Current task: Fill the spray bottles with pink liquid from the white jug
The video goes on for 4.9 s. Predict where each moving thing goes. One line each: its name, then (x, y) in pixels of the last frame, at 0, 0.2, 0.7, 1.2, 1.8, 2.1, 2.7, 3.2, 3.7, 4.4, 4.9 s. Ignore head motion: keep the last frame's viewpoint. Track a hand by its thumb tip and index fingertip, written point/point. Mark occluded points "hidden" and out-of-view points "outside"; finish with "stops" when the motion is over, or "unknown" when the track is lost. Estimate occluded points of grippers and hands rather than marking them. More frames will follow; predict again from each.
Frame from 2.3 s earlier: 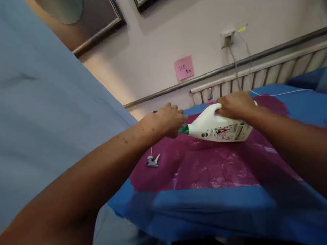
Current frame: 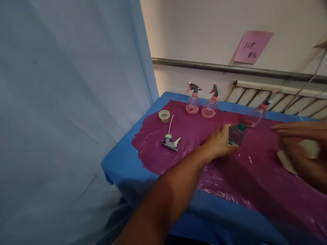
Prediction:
gray spray head with pale green trigger: (171, 144) (171, 144) (170, 145) (239, 86) (322, 86) (275, 102) (251, 117) (243, 121) (242, 114) (244, 111) (246, 109)

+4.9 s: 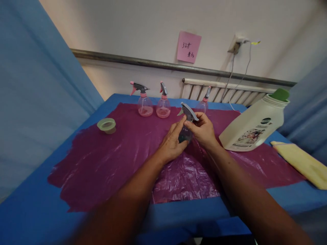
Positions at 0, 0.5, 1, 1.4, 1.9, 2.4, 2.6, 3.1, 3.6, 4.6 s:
green translucent spray bottle: (185, 134) (186, 134) (185, 135) (186, 135) (185, 135) (183, 135) (182, 135) (180, 110) (183, 111) (183, 111)
gray spray head with pale green trigger: (188, 112) (189, 112) (189, 113) (190, 113) (191, 113) (191, 113) (192, 110) (191, 90) (189, 93) (189, 93)
pink translucent spray bottle: (163, 109) (163, 109) (163, 109) (163, 109) (163, 109) (163, 109) (163, 109) (163, 109) (163, 109) (171, 116)
gray spray head with pink trigger: (163, 89) (163, 89) (163, 89) (163, 89) (163, 89) (163, 89) (163, 89) (163, 89) (163, 89) (172, 93)
left hand: (187, 142)/(186, 116) (187, 142)/(186, 117) (188, 141)/(186, 117) (187, 141)/(187, 116) (188, 141)/(185, 116) (188, 143)/(181, 118) (188, 145)/(181, 119) (178, 135)/(177, 123) (178, 137)/(178, 124) (180, 133)/(178, 124)
right hand: (184, 122)/(190, 117) (189, 121)/(188, 112) (183, 123)/(191, 114) (190, 122)/(190, 111) (185, 123)/(193, 115) (184, 124)/(190, 118) (187, 120)/(192, 114) (187, 96)/(191, 93) (188, 103)/(192, 94) (175, 100)/(180, 103)

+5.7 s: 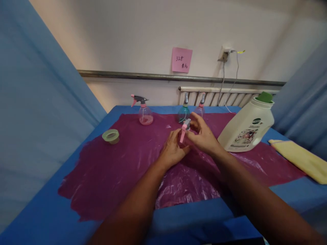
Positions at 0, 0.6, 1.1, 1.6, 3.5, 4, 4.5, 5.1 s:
white jug with green spout: (248, 127) (248, 127) (248, 127) (248, 127) (248, 127) (243, 127) (234, 127) (223, 125)
gray spray head with pink trigger: (185, 127) (188, 127) (188, 127) (189, 126) (121, 169) stops
right hand: (184, 131)/(189, 113) (184, 132)/(188, 115) (182, 135)/(187, 117) (183, 132)/(188, 121) (228, 120)/(232, 106) (258, 129)/(257, 121) unknown

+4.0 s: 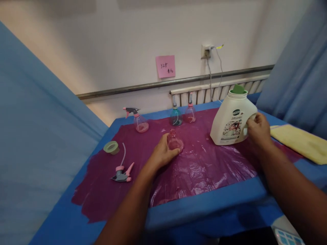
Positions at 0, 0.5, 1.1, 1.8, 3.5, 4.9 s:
white jug with green spout: (234, 120) (224, 120) (212, 121) (208, 123) (203, 125) (202, 127)
pink translucent spray bottle: (175, 142) (174, 142) (174, 142) hidden (159, 129) (158, 132)

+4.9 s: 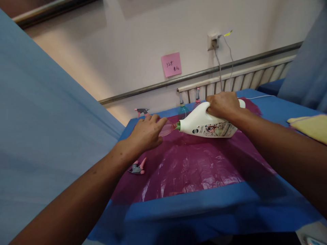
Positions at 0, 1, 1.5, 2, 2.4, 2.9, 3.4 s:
pink translucent spray bottle: (166, 129) (166, 130) (166, 130) (167, 129) (168, 127) (171, 126) (174, 124)
left hand: (158, 136)/(165, 123) (157, 137)/(165, 125) (156, 136)/(166, 125) (156, 134)/(166, 125) (158, 132)/(168, 123) (163, 127)/(172, 123) (168, 124)/(176, 122)

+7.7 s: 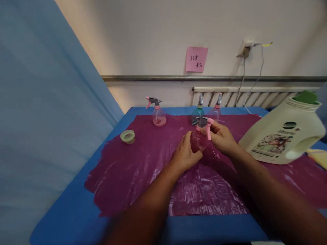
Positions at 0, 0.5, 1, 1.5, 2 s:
left hand: (202, 151)/(197, 135) (202, 149)/(197, 132) (201, 149)/(197, 127) stops
right hand: (197, 132)/(199, 129) (199, 132)/(200, 126) (198, 130)/(205, 127) (200, 130)/(201, 119) (202, 128)/(203, 116)

